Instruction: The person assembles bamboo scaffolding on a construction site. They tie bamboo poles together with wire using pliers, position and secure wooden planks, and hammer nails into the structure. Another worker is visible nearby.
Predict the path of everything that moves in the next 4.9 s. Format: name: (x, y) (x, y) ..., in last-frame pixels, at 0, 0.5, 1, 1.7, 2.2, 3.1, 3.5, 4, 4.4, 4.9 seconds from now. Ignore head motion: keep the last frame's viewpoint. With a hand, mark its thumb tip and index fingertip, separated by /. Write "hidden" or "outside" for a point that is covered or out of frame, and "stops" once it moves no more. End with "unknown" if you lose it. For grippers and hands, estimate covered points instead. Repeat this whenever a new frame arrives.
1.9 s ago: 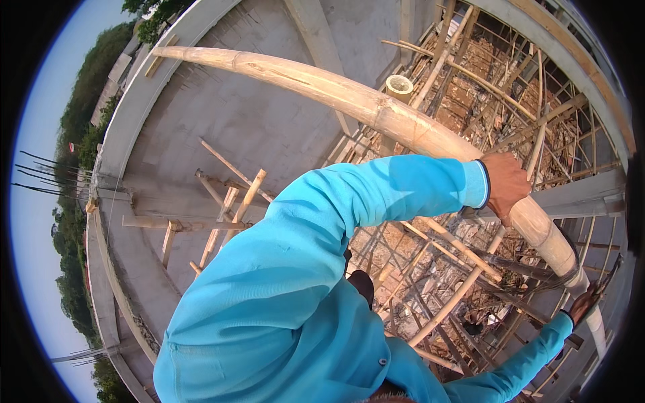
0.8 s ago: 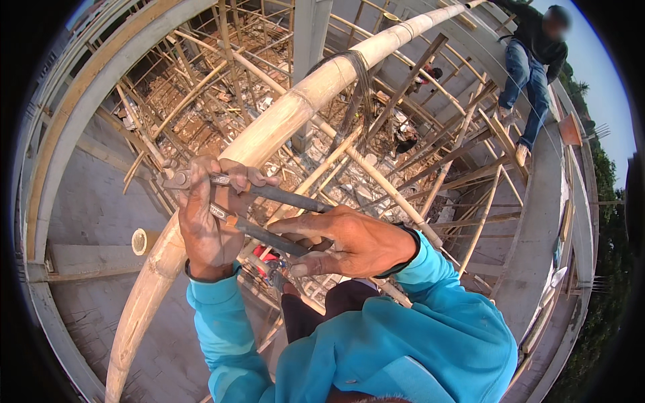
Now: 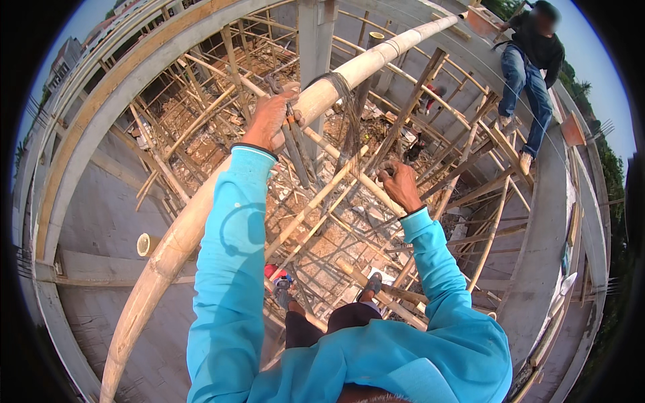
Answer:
long-handled steel pliers: (292, 136) (320, 82) (316, 83) (318, 82) (311, 97) (311, 109) (301, 157) (298, 213) (269, 219) (272, 274)
length of dark tie wire: hidden hidden hidden hidden hidden (337, 84) (318, 133) (309, 168) (267, 171) (265, 185)
left hand: (295, 90)/(299, 88) (336, 77)/(317, 84) (331, 79)/(321, 85) (333, 76)/(322, 84) (327, 78)/(323, 80) (326, 68)/(318, 81) (299, 107)/(309, 108) (311, 177)/(311, 174) (268, 180)/(273, 180) (281, 257)/(281, 257)
right hand: (379, 170)/(382, 170) (356, 90)/(362, 96) (348, 86)/(348, 92) (354, 76)/(352, 81) (334, 92)/(339, 87) (343, 67)/(344, 70) (326, 165)/(323, 156) (329, 234)/(329, 231) (328, 276)/(322, 267) (260, 200)/(254, 199)

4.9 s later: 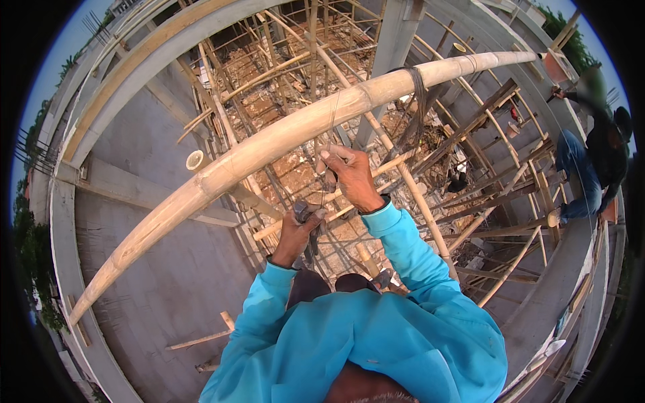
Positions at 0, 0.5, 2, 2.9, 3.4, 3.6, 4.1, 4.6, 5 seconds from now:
long-handled steel pliers: (307, 224) (304, 222) (302, 224) (149, 180) (162, 197) (168, 190) (210, 232) (199, 235) (207, 239)
length of dark tie wire: (332, 141) (334, 137) (308, 177) (219, 149) (207, 168) (205, 167) (202, 191) stops
left hand: (322, 211)/(321, 211) (316, 198)/(319, 197) (316, 203)/(317, 201) (167, 169)/(170, 150) (177, 183)/(174, 182) (180, 183)/(178, 181) (201, 200)/(204, 201) (205, 203)/(203, 207) (218, 202)/(217, 203)
right hand: (324, 152)/(317, 150) (331, 127)/(336, 104) (317, 184)/(318, 165) (260, 159)/(259, 154) (215, 159)/(210, 153) (233, 159)/(230, 156) (222, 196)/(217, 196) (220, 205)/(218, 205) (234, 200)/(226, 201)

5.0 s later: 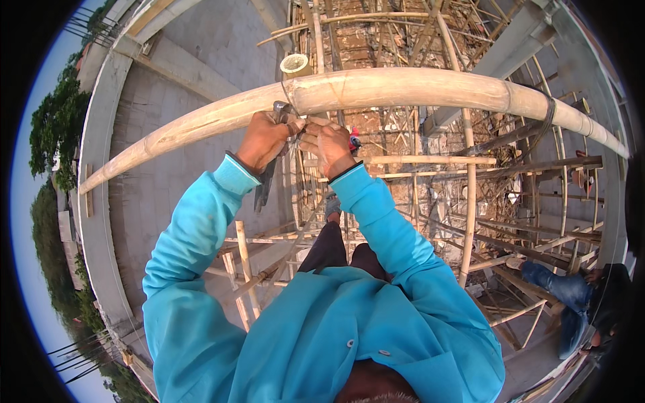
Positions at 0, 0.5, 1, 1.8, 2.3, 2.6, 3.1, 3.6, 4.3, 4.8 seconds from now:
long-handled steel pliers: (271, 156) (266, 154) (264, 152) (272, 129) (228, 98) (295, 66) (306, 41) (302, 46) (278, 72) (286, 79)
length of dark tie wire: (290, 99) (289, 99) (288, 99) (289, 100) (290, 101) (301, 105) (310, 98) (316, 100) stops
left hand: (303, 121)/(301, 122) (302, 122)/(294, 123) (293, 122)/(288, 122) (279, 129)/(277, 119) (260, 110)/(266, 105) (296, 61)/(295, 54) (310, 45)/(314, 43) (318, 61)/(316, 59) (288, 87)/(298, 80) (289, 97)/(299, 92)
right hand: (317, 125)/(306, 121) (305, 130)/(295, 128) (304, 135)/(302, 130) (294, 134)/(299, 124) (294, 135)/(296, 119) (296, 126)/(300, 118) (304, 128)/(308, 126) (311, 130)/(314, 128) (306, 128)/(315, 126) (293, 132)/(290, 134)

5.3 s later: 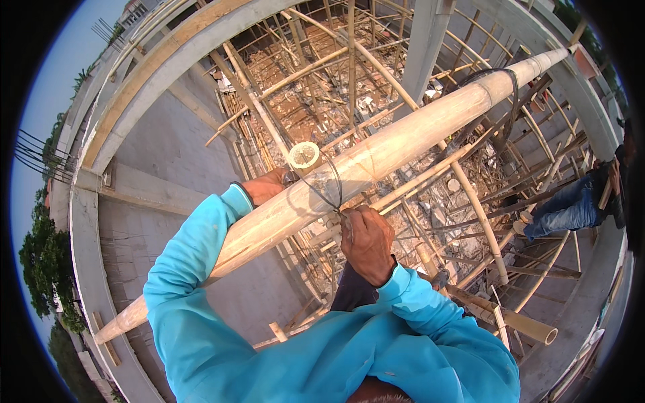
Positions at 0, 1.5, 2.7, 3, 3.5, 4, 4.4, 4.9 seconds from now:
long-handled steel pliers: (288, 178) (323, 239) (347, 286) (360, 286) (367, 254) (364, 255) (373, 248) (387, 201)
left hand: (297, 193)/(305, 179) (330, 219)/(329, 218) (315, 249)/(320, 249) (340, 258)/(335, 254) (317, 186)/(274, 151) (331, 195)/(284, 147) (329, 195)/(284, 150) (331, 201)/(286, 151)
right hand: (346, 224)/(348, 215) (342, 218)/(347, 213) (364, 245)/(359, 215) (379, 305)/(370, 276) (387, 282)/(364, 260) (387, 275)/(357, 254) (391, 268)/(370, 257) (430, 215)/(422, 210)

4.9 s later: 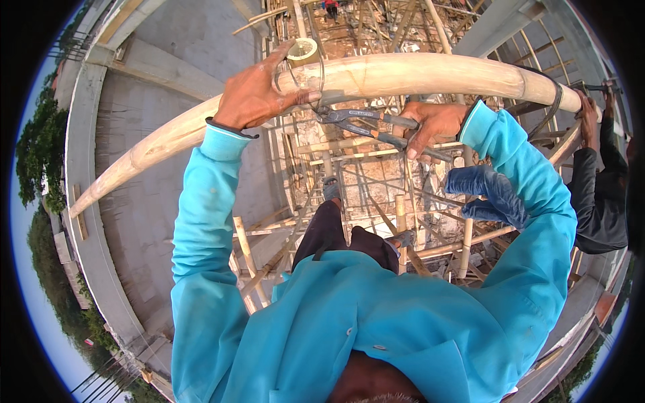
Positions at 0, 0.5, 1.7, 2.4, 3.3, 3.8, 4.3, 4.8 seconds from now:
long-handled steel pliers: (373, 126) (358, 143) (331, 159) (278, 149) (322, 158) (327, 155) (297, 166) (310, 172)
right hand: (410, 160)/(406, 152) (379, 178)/(388, 143) (334, 179)/(328, 175) (246, 161)/(248, 164) (324, 191)/(324, 186) (321, 184)/(330, 160) (278, 174)/(276, 183) (297, 195)/(295, 187)

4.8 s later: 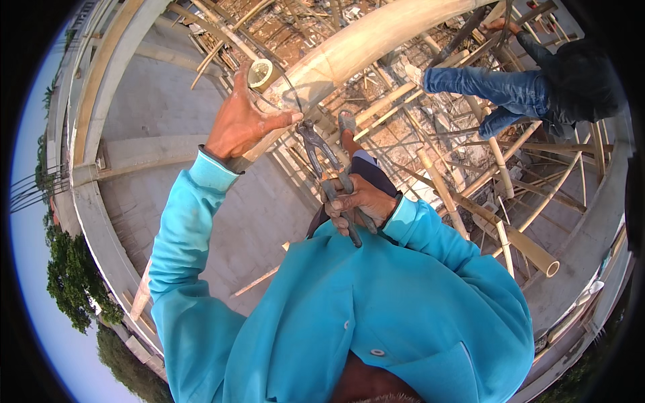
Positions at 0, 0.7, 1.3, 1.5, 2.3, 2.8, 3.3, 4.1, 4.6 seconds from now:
long-handled steel pliers: (329, 176) (364, 124) (333, 162) (331, 171) (335, 166) (353, 146) (344, 166) (347, 154) (332, 164)
length of dark tie wire: (294, 93) (299, 92) (298, 102) (298, 106) (301, 100) (312, 93) (313, 90) (309, 97) (288, 88)
left hand: (296, 120)/(248, 66) (296, 120)/(249, 66) (295, 98)/(248, 49) (314, 72)/(289, 58) (312, 68)/(290, 66) (320, 65)/(297, 65) (325, 64)/(300, 58) (318, 64)/(297, 57) (305, 55)/(288, 51)
right hand: (329, 203)/(323, 196) (405, 134)/(393, 108) (346, 213)/(343, 200) (341, 217)/(337, 211) (334, 212)/(331, 197) (367, 178)/(384, 154) (345, 201)/(345, 196) (356, 185)/(375, 155) (341, 165)/(316, 173)

